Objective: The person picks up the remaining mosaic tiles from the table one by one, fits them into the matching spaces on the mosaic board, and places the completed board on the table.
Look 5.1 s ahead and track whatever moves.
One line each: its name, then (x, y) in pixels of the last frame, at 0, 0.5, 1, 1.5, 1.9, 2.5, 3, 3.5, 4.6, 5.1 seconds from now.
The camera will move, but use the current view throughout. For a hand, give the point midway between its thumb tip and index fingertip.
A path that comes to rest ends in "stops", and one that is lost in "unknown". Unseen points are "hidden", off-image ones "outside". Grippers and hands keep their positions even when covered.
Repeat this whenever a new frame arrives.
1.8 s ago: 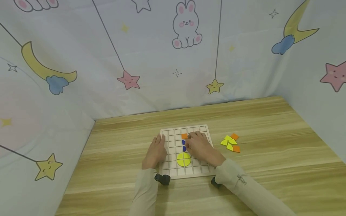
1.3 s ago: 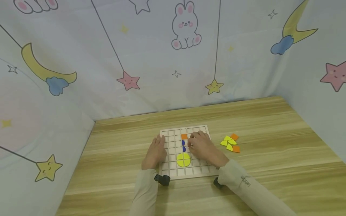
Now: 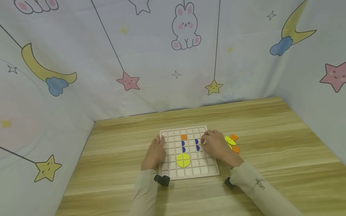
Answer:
yellow quarter-circle tile: (223, 143) (223, 143) (223, 143) (223, 143) (223, 143) (221, 141) (212, 142) (204, 145) (195, 153) (194, 155)
right hand: (198, 144) (207, 141) (216, 141) (220, 141) (220, 142) (218, 141) (209, 141) (200, 145) (192, 152) (191, 154)

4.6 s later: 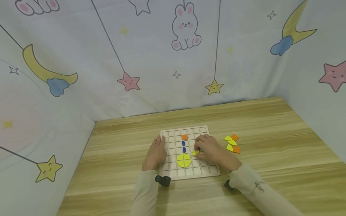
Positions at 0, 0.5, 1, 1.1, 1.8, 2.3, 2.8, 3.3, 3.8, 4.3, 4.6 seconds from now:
yellow quarter-circle tile: (230, 148) (230, 148) (230, 148) (230, 148) (230, 148) (230, 148) (230, 148) (230, 148) (230, 146) (229, 146) (223, 145)
right hand: (193, 152) (191, 154) (192, 154) (192, 154) (194, 151) (206, 145) (220, 144) (227, 147) (227, 149) (226, 147) (220, 146)

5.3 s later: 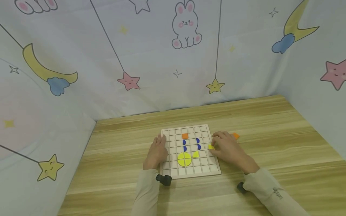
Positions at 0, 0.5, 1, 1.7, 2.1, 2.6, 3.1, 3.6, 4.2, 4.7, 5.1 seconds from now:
yellow quarter-circle tile: (211, 147) (205, 150) (203, 152) stops
yellow quarter-circle tile: (229, 137) (229, 137) (229, 137) (229, 137) (229, 137) (229, 137) (229, 137) (229, 137) (227, 137) (222, 137) (218, 138)
right hand: (208, 148) (202, 151) (199, 152) (199, 152) (199, 151) (208, 143) (221, 136) (224, 136) (223, 138) (219, 137) (214, 139)

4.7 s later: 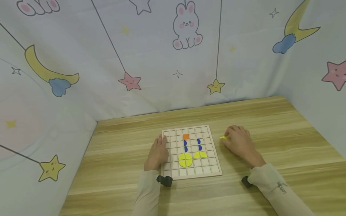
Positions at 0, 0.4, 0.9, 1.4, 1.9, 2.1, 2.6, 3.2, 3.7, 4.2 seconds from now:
yellow quarter-circle tile: (223, 137) (219, 139) (214, 143) (210, 148) (204, 156) (200, 158) (197, 160) stops
right hand: (220, 137) (215, 139) (210, 143) (206, 149) (200, 155) (197, 158) (195, 161) stops

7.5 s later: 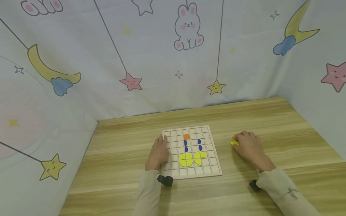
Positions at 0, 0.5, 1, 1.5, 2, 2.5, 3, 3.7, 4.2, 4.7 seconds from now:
yellow quarter-circle tile: (234, 143) (234, 143) (232, 142) (227, 140) (222, 142) (214, 149) (209, 157) (205, 161) stops
right hand: (230, 142) (230, 143) (229, 141) (224, 139) (218, 142) (211, 149) (204, 157) (202, 160) (202, 160) (206, 158)

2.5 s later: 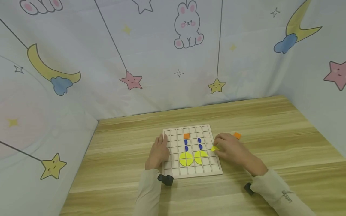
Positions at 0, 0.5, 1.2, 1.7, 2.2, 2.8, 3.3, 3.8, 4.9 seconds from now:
yellow quarter-circle tile: (215, 148) (209, 156) (205, 160) stops
right hand: (211, 148) (205, 156) (202, 159) (202, 159) (206, 157) (221, 147) (231, 148) stops

